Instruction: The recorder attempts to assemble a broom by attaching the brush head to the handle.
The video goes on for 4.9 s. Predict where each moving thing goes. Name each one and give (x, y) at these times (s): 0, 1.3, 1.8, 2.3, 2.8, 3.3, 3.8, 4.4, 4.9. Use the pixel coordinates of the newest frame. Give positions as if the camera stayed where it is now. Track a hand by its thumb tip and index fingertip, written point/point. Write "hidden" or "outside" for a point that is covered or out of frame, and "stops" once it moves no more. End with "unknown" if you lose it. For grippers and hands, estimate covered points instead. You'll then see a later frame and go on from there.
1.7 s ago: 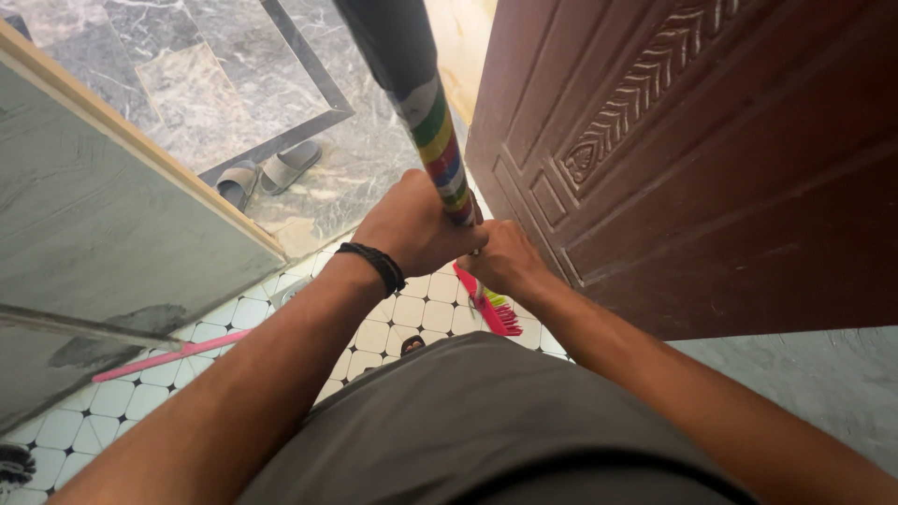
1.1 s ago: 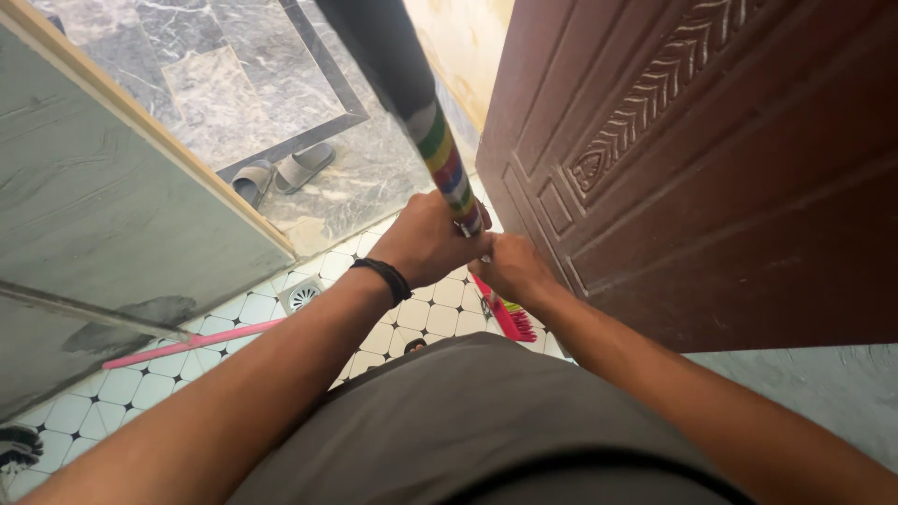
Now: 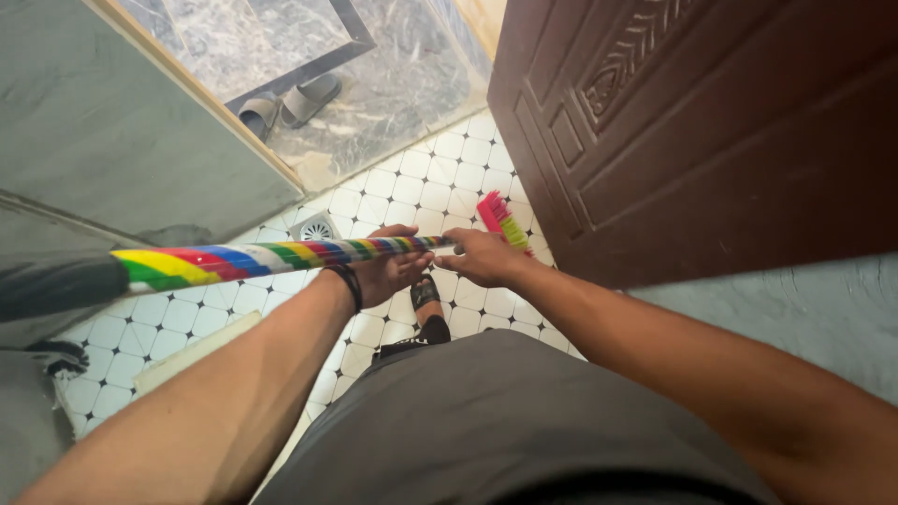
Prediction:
broom with rainbow-striped handle and pink head: (418, 245) (363, 267) (349, 272) (376, 259) (361, 266) (382, 233) (369, 226) (379, 265) (342, 307)
left hand: (414, 228)/(424, 244) (388, 254)/(391, 275) (370, 263)/(364, 271) (402, 251)/(399, 256) (384, 257)/(380, 259) (403, 220)/(410, 232) (398, 215)/(406, 217) (392, 251)/(389, 256) (368, 300)/(369, 301)
right hand: (436, 262)/(448, 237) (397, 287)/(410, 259) (383, 269)/(396, 243) (391, 271)/(405, 254) (371, 278)/(395, 260) (392, 261)/(396, 237) (385, 250)/(407, 227) (402, 273)/(401, 252) (375, 263)/(376, 273)

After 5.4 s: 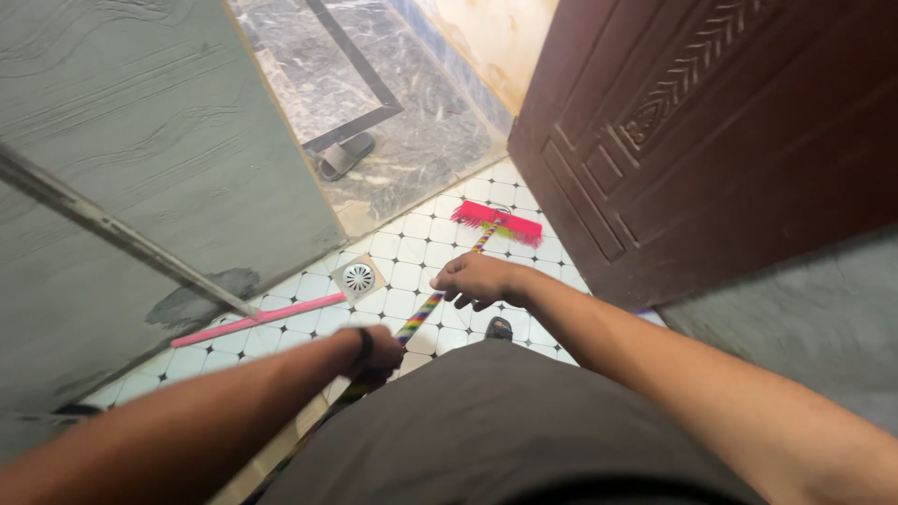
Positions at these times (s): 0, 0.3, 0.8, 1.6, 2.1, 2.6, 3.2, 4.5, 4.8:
broom with rainbow-striped handle and pink head: (425, 309) (411, 298) (414, 276) (439, 225) (443, 171) (421, 177) (392, 184) (419, 174) (393, 198)
left hand: (403, 359)/(397, 366) (387, 337)/(364, 340) (389, 297)/(364, 299) (428, 236)/(414, 251) (436, 182)/(417, 191) (415, 190)/(394, 207) (390, 199)/(373, 215) (411, 192)/(405, 207) (376, 225)/(369, 230)
right hand: (433, 281)/(437, 292) (440, 271)/(446, 279) (447, 260)/(451, 268) (480, 201)/(482, 214) (458, 136)/(471, 161) (423, 156)/(424, 173) (388, 158)/(394, 179) (409, 165)/(411, 189) (409, 220)/(384, 214)

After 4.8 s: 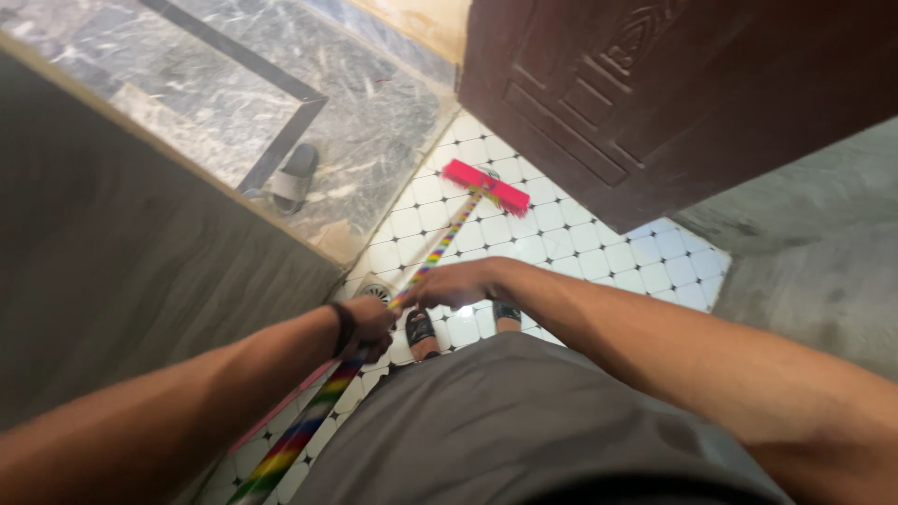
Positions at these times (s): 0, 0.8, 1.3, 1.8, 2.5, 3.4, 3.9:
broom with rainbow-striped handle and pink head: (410, 285) (418, 245) (422, 279) (379, 315) (404, 248) (424, 265) (414, 309)
left hand: (400, 316)/(396, 326) (416, 255)/(407, 283) (403, 306)/(392, 318) (335, 371)/(317, 402) (399, 256)/(377, 269) (412, 303)/(401, 305) (394, 380)/(396, 360)
right hand: (440, 310)/(409, 311) (428, 280)/(413, 257) (425, 327)/(400, 312) (421, 322)/(404, 312) (432, 320)/(422, 299) (397, 340)/(385, 289) (365, 417)/(365, 368)

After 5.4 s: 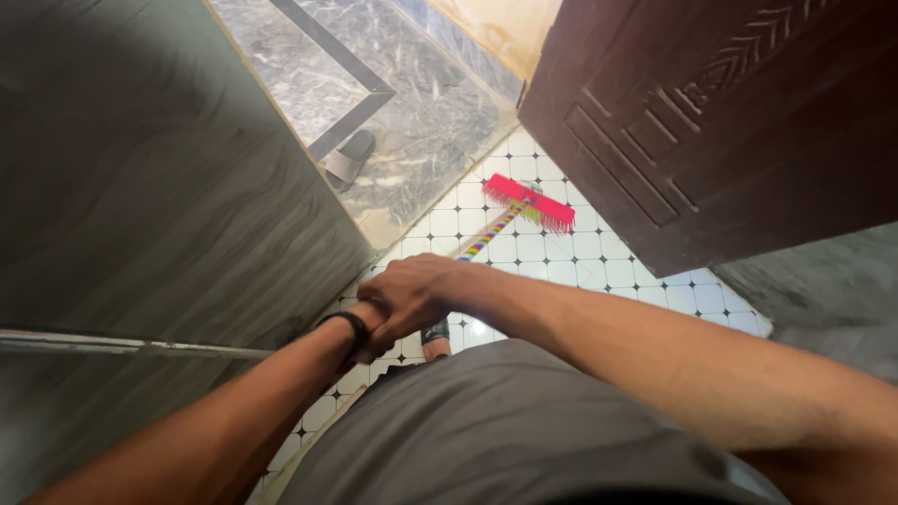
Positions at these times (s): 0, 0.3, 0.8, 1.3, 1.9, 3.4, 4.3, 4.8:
broom with rainbow-striped handle and pink head: (460, 258) (458, 247) (460, 243) (462, 266) (524, 289) (535, 210) (512, 177) (509, 163)
left hand: (421, 338)/(403, 343) (420, 311)/(415, 308) (413, 305)/(399, 307) (459, 278)/(445, 290) (545, 266)/(544, 286) (560, 215)/(538, 198) (524, 214)/(507, 197) (540, 190)/(523, 174)
right hand: (373, 360)/(378, 312) (381, 328)/(380, 271) (365, 308)/(381, 269) (405, 289)/(431, 279) (549, 250)/(533, 229) (550, 220)/(542, 202) (559, 185)/(556, 176) (545, 180)/(561, 176)

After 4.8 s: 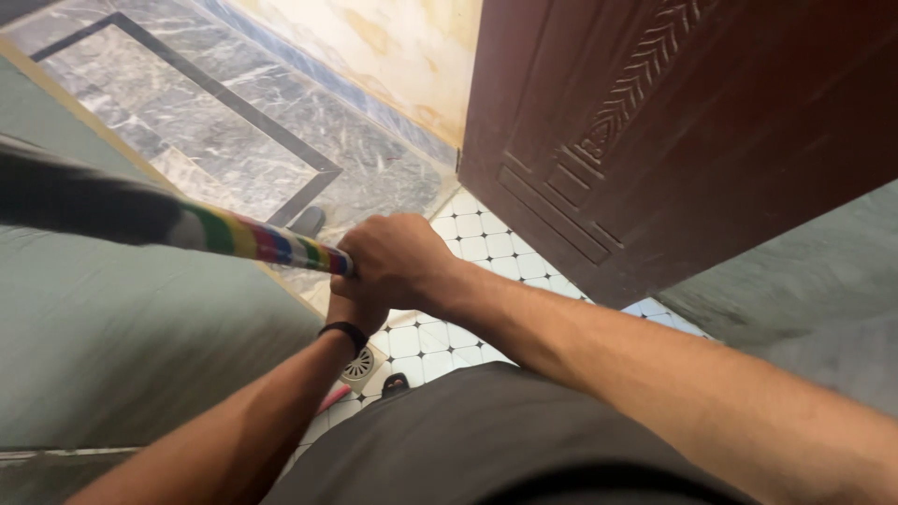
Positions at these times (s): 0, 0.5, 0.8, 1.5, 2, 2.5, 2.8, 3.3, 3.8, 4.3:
broom with rainbow-striped handle and pink head: (337, 262) (353, 250) (356, 262) (297, 262) (292, 266) (356, 263) (362, 256) (355, 258) (386, 285) (391, 256)
left hand: (395, 275)/(380, 261) (416, 257)/(400, 238) (416, 268)/(401, 257) (364, 278)/(352, 268) (366, 280)/(352, 267) (403, 265)/(389, 254) (411, 269)/(396, 255) (392, 285)/(378, 282) (411, 316)/(404, 302) (419, 279)/(416, 278)
right hand: (339, 283)/(363, 274) (358, 267)/(375, 262) (366, 282)/(374, 269) (288, 284)/(320, 275) (289, 299)/(316, 281) (350, 286)/(367, 268) (349, 280)/(368, 270) (339, 281)/(371, 273) (375, 309)/(404, 303) (389, 284)/(409, 268)

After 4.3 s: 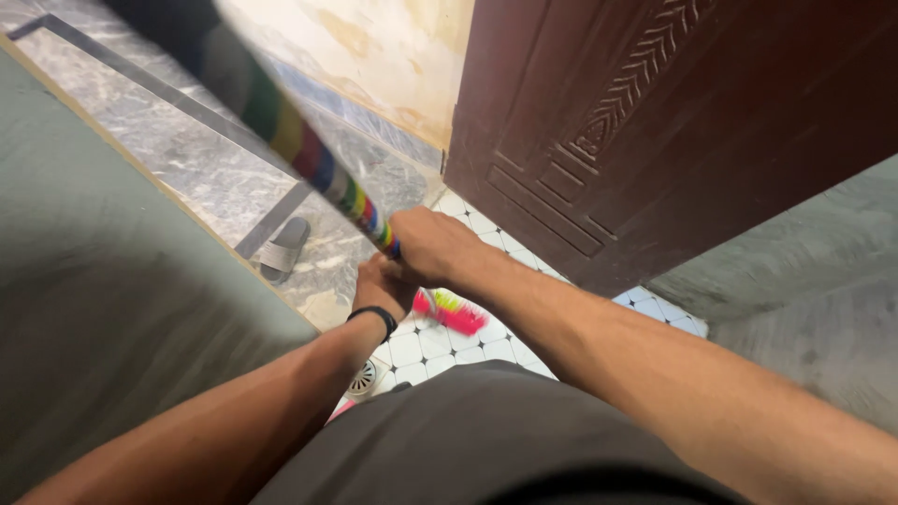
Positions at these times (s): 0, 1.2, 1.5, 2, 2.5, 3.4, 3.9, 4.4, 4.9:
broom with rainbow-striped handle and pink head: (387, 244) (388, 290) (373, 285) (375, 269) (412, 278) (399, 287) (525, 276) (622, 371) (623, 392)
left hand: (416, 267)/(413, 266) (421, 285)/(408, 281) (416, 294)/(400, 285) (435, 279)/(419, 269) (449, 288)/(432, 271) (444, 319)/(436, 291) (529, 294)/(533, 282) (591, 362)/(586, 349) (583, 373)/(581, 358)
right hand: (388, 271)/(407, 255) (399, 304)/(402, 296) (381, 306)/(406, 289) (389, 289)/(406, 273) (424, 289)/(436, 277) (427, 325)/(430, 306) (534, 311)/(542, 294) (605, 365)/(608, 359) (614, 365)/(600, 383)

